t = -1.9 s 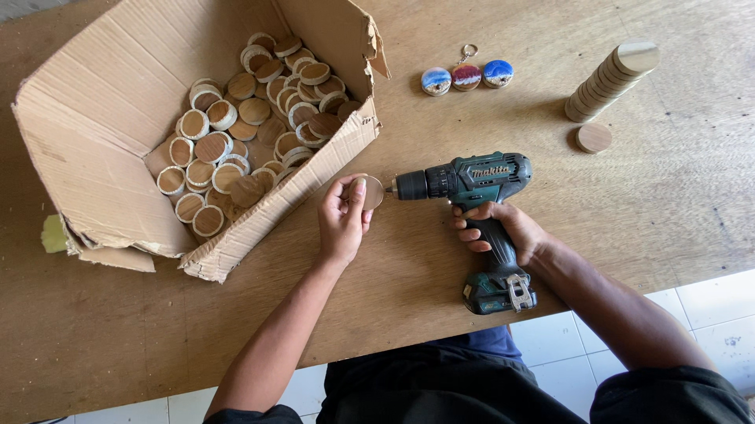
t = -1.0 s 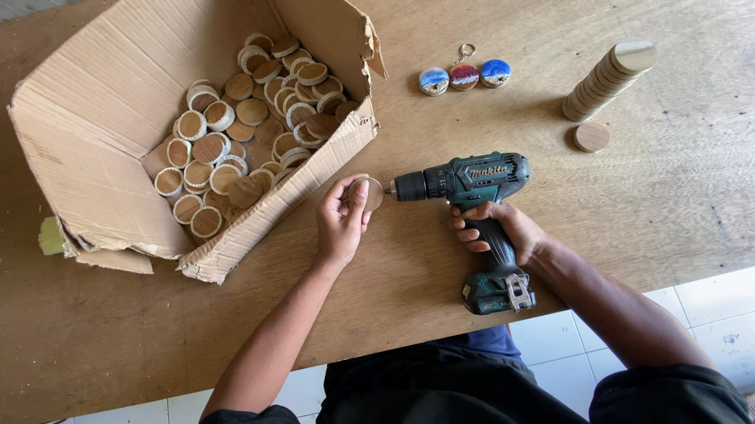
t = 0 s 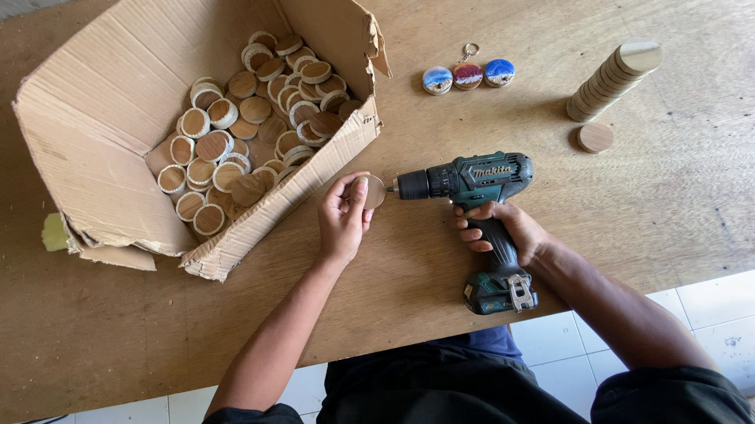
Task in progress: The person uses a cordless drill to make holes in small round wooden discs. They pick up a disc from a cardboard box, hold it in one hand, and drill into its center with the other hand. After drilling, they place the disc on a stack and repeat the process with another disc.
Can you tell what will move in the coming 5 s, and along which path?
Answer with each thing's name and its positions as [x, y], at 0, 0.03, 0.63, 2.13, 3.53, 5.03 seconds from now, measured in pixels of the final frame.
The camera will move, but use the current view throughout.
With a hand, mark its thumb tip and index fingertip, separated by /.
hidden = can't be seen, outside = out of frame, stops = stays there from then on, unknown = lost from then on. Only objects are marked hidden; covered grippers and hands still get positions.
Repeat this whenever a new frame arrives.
left hand: [363, 183]/[368, 175] [363, 183]/[368, 175] [364, 183]/[367, 175] [362, 183]/[367, 173] [360, 184]/[365, 174] [373, 208]/[370, 196]

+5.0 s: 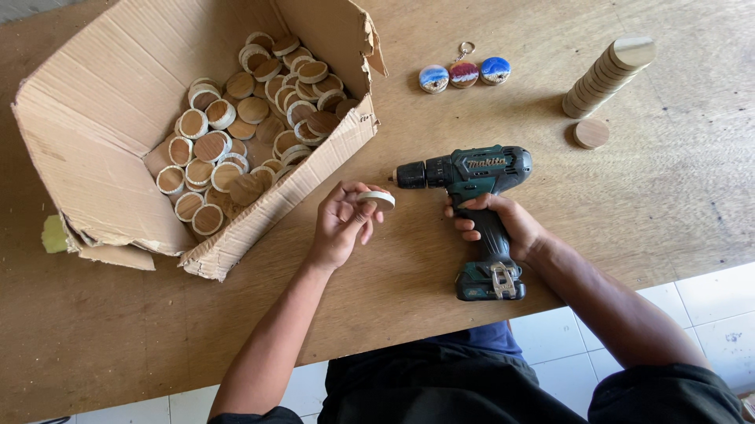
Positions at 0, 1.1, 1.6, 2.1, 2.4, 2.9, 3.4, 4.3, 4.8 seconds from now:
round wooden disc: [375, 199] [377, 208] [379, 207] [391, 201] [411, 204] [470, 160] [601, 132] [596, 131] [594, 132]
left hand: [372, 204]/[368, 193] [381, 214]/[377, 204] [381, 213]/[380, 205] [395, 217]/[387, 201] [408, 224]/[391, 213] [416, 232]/[411, 215] [404, 224]/[407, 214] [399, 221]/[402, 212] [397, 216]/[400, 207]
right hand: [468, 199]/[456, 208] [453, 194]/[476, 219] [457, 203]/[489, 222] [435, 222]/[433, 184] [407, 230]/[411, 182] [465, 182]/[483, 139] [592, 142]/[631, 111] [579, 138]/[608, 122] [572, 138]/[625, 108]

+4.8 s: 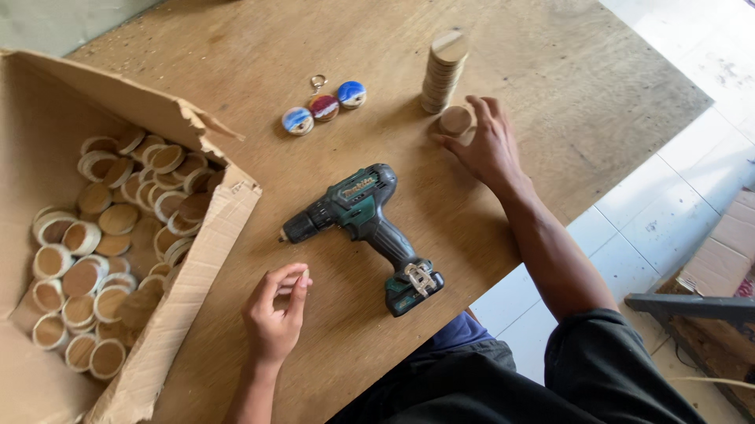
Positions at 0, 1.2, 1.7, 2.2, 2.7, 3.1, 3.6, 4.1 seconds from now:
round wooden disc: [78, 237] [78, 237] [77, 234] [76, 231] [75, 227] [158, 256] [162, 266] [163, 265]
left hand: [302, 279]/[301, 269] [187, 270]/[147, 257] [82, 256]/[52, 249] [58, 242]/[75, 233] [99, 244]/[71, 209] [175, 266]/[157, 239] [176, 273]/[158, 252] [182, 270]/[157, 245]
right hand: [436, 139]/[467, 98] [356, 243]/[390, 252] [384, 240]/[407, 249] [390, 236]/[408, 243] [383, 240]/[401, 248] [384, 248]/[404, 255] [382, 244]/[402, 252] [379, 241]/[398, 249]

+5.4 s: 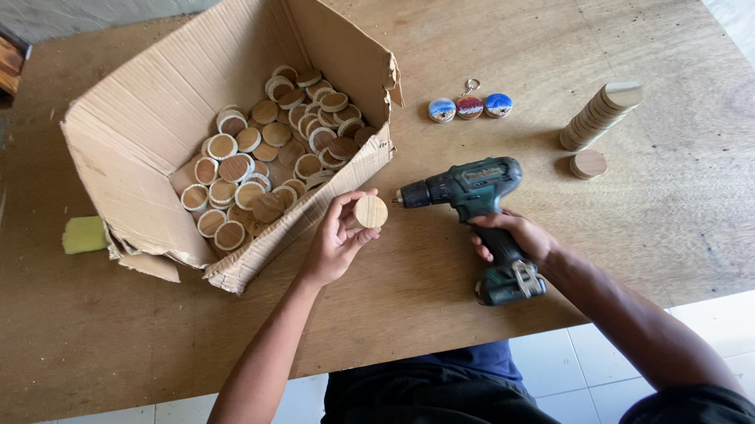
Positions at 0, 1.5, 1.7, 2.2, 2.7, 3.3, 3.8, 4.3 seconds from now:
teal and black cordless drill: [475, 192] [486, 202] stops
left hand: [378, 229]/[365, 197] [373, 200]/[376, 182] [376, 203]/[375, 185] stops
right hand: [476, 218]/[474, 227] [495, 213]/[461, 227] [491, 216]/[460, 227] [484, 233]/[456, 219] [482, 227]/[457, 218] [481, 231]/[456, 223] stops

